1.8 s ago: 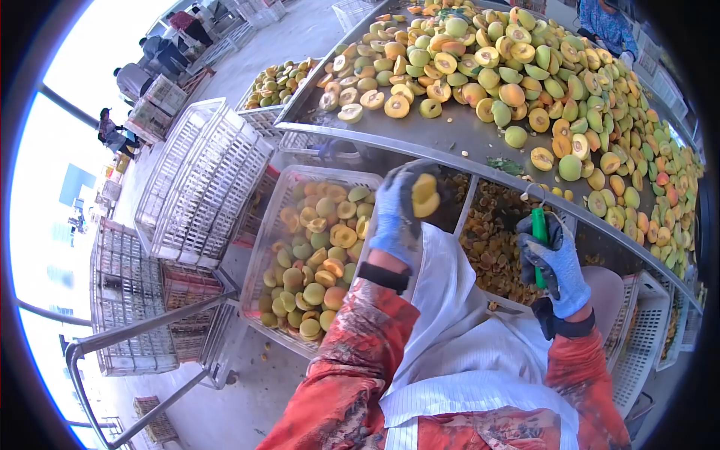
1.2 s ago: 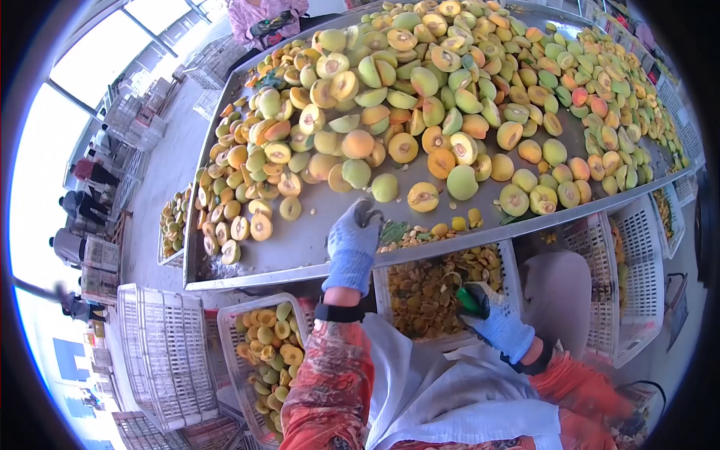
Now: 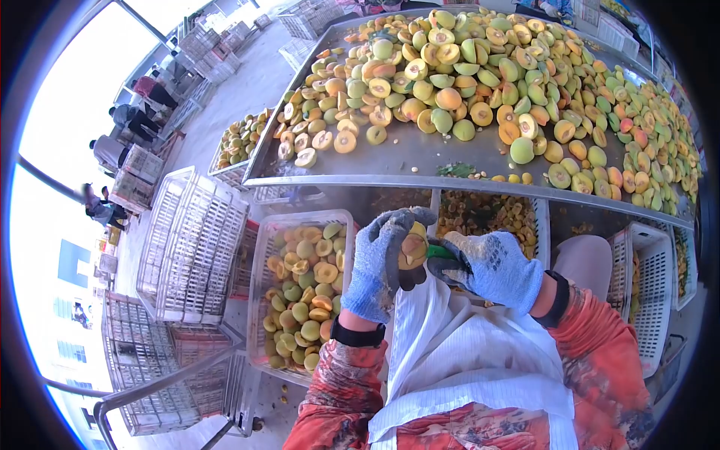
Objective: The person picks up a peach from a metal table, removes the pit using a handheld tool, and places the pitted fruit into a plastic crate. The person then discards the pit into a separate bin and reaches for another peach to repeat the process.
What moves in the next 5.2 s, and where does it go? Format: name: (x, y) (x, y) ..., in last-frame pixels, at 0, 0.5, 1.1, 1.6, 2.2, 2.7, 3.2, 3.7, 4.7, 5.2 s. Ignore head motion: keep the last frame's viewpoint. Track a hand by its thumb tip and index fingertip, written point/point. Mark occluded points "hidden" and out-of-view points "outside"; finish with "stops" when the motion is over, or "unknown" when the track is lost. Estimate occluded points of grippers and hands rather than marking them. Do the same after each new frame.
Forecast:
green-handled pitting tool: (436, 251) (452, 260) (463, 255) (476, 252) (511, 256) (505, 207) (480, 227) (516, 226) (451, 219) (441, 245)
yellow peach half: (412, 246) (434, 246) (445, 224) (464, 226) (496, 198) (482, 193) (344, 240) hidden hidden hidden
yellow-orange peach half: (426, 120) (426, 120) (426, 120) (426, 120) (426, 120) (426, 120) (426, 120) (426, 120) (428, 206) (429, 217)
left hand: (413, 225)/(424, 220) (426, 231)/(434, 220) (437, 213)/(434, 202) (461, 207)/(461, 201) (492, 167)/(496, 175) (481, 175)/(488, 168) (343, 227)/(345, 221) (415, 128)/(404, 110) (415, 192)/(420, 183) (422, 207)/(415, 189)
right hand: (438, 271)/(448, 251) (451, 273)/(444, 268) (459, 277)/(456, 252) (473, 281)/(461, 254) (517, 265)/(510, 246) (508, 226)/(516, 195) (470, 244)/(478, 220) (513, 240)/(517, 216) (455, 241)/(464, 205) (438, 257)/(437, 265)

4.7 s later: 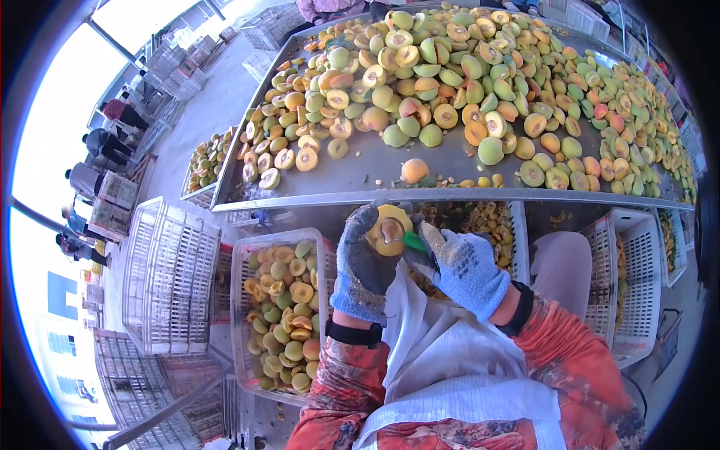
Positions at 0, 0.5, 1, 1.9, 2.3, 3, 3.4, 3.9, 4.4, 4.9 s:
green-handled pitting tool: (414, 241) (401, 275) (416, 266) (530, 204) (453, 223) (451, 247) (476, 228) (442, 213) (418, 237) (414, 249)
yellow-orange peach half: (388, 229) (385, 247) (419, 238) (452, 198) (434, 214) (299, 264) hidden hidden hidden hidden
orange peach half: (414, 171) (414, 171) (414, 171) (414, 171) (414, 171) (414, 171) (420, 167) (411, 202) (393, 227) (392, 236)
left hand: (372, 216)/(379, 205) (377, 237)/(369, 217) (419, 215)/(420, 206) (450, 180)/(458, 175) (424, 193)/(439, 187) (305, 264)/(294, 259) (416, 164)/(409, 147) (434, 199)/(418, 174) (383, 204)/(388, 192) (375, 212)/(381, 200)
right hand: (420, 263)/(426, 225) (398, 289)/(399, 294) (418, 269)/(410, 289) (538, 191)/(512, 200) (451, 246)/(452, 221) (455, 263)/(449, 247) (478, 244)/(476, 220) (446, 236)/(453, 205) (421, 260)/(430, 229) (416, 272)/(412, 272)

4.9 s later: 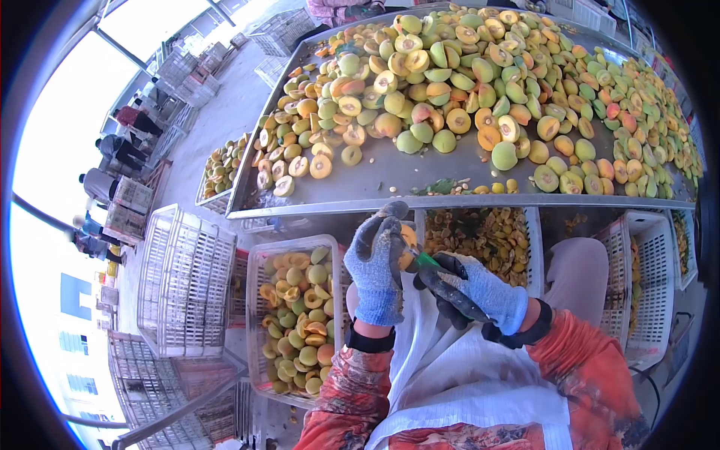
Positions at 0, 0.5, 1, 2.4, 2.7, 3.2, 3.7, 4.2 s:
green-handled pitting tool: (426, 260) (430, 259) (437, 278) (471, 272) (454, 270) (490, 256) (510, 242) (487, 220)
orange peach half: (405, 246) (413, 241) (419, 254) (454, 257) (451, 248) (302, 263) hidden hidden
green-skinned peach half: (444, 141) (444, 141) (444, 141) (444, 141) (444, 141) (444, 141) (438, 157) (428, 184)
left hand: (387, 223)/(393, 211) (397, 236)/(393, 221) (401, 242)/(403, 222) (451, 228)/(457, 223) (452, 220)/(459, 225) (304, 258)/(302, 253) (459, 141)/(447, 125) (453, 195)/(439, 158)
right hand: (427, 283)/(424, 282) (432, 278)/(424, 268) (429, 289)/(427, 292) (474, 287)/(466, 278) (448, 283)/(446, 275) (486, 265)/(488, 265) (510, 249)/(507, 252) (486, 239)/(489, 211)

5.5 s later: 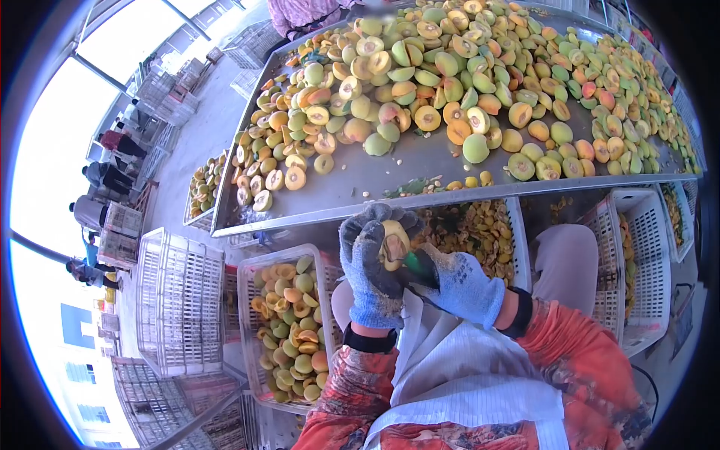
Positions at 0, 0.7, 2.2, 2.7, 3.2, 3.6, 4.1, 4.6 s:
green-handled pitting tool: (412, 261) (428, 260) (438, 176) (440, 229) (476, 244) (500, 232) (432, 225) (393, 250)
green-skinned peach half: (393, 244) (407, 226) (382, 227) (249, 282) hidden hidden hidden hidden
green-skinned peach half: (377, 144) (377, 144) (377, 144) (377, 144) (377, 144) (370, 139) (371, 202) (368, 248)
left hand: (374, 229)/(374, 213) (406, 218)/(399, 211) (368, 188)/(383, 205) (254, 281)/(240, 284) (264, 220)/(260, 211) (389, 147)/(372, 127) (357, 190)/(375, 176) (336, 221)/(362, 217)
right hand: (408, 285)/(410, 259) (420, 282)/(419, 252) (460, 200)/(431, 200) (436, 247)/(443, 237) (470, 260)/(477, 242) (490, 247)/(497, 222) (440, 240)/(441, 215) (425, 257)/(403, 225)

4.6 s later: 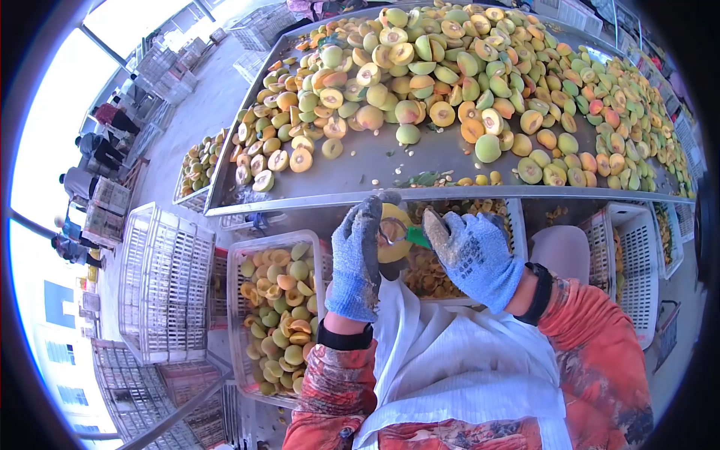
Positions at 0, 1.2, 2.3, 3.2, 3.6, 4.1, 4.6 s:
green-handled pitting tool: (417, 236) (403, 273) (491, 243) (416, 256) (372, 267) (393, 215) (418, 230)
green-skinned peach half: (390, 233) (378, 230) (402, 212) (396, 242) (362, 233) (252, 257) hidden
left hand: (364, 201)/(387, 200) (380, 223)/(366, 201) (379, 187)/(405, 183) (366, 221)/(394, 207) (326, 218)/(344, 209) (252, 258)/(244, 256) (269, 177)/(263, 176)
right hand: (447, 246)/(430, 211) (397, 309)/(388, 279) (491, 265)/(484, 249) (428, 271)/(428, 244) (368, 285)/(367, 259) (387, 231)/(397, 217) (413, 248)/(415, 220)

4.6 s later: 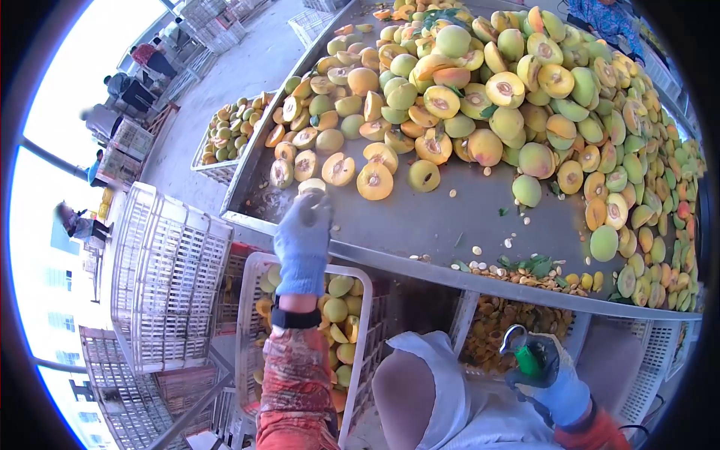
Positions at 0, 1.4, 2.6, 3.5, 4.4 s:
green-handled pitting tool: (526, 360) outside outside outside (519, 429)
golden peach half: (375, 181) (440, 444) (466, 438) outside (522, 394)
left hand: (326, 206)/(316, 197) outside/(450, 412) (502, 444)/(493, 424) outside (528, 401)/(531, 371)
right hand: (514, 381)/(526, 343) outside/(513, 449) outside outside outside/(502, 431)

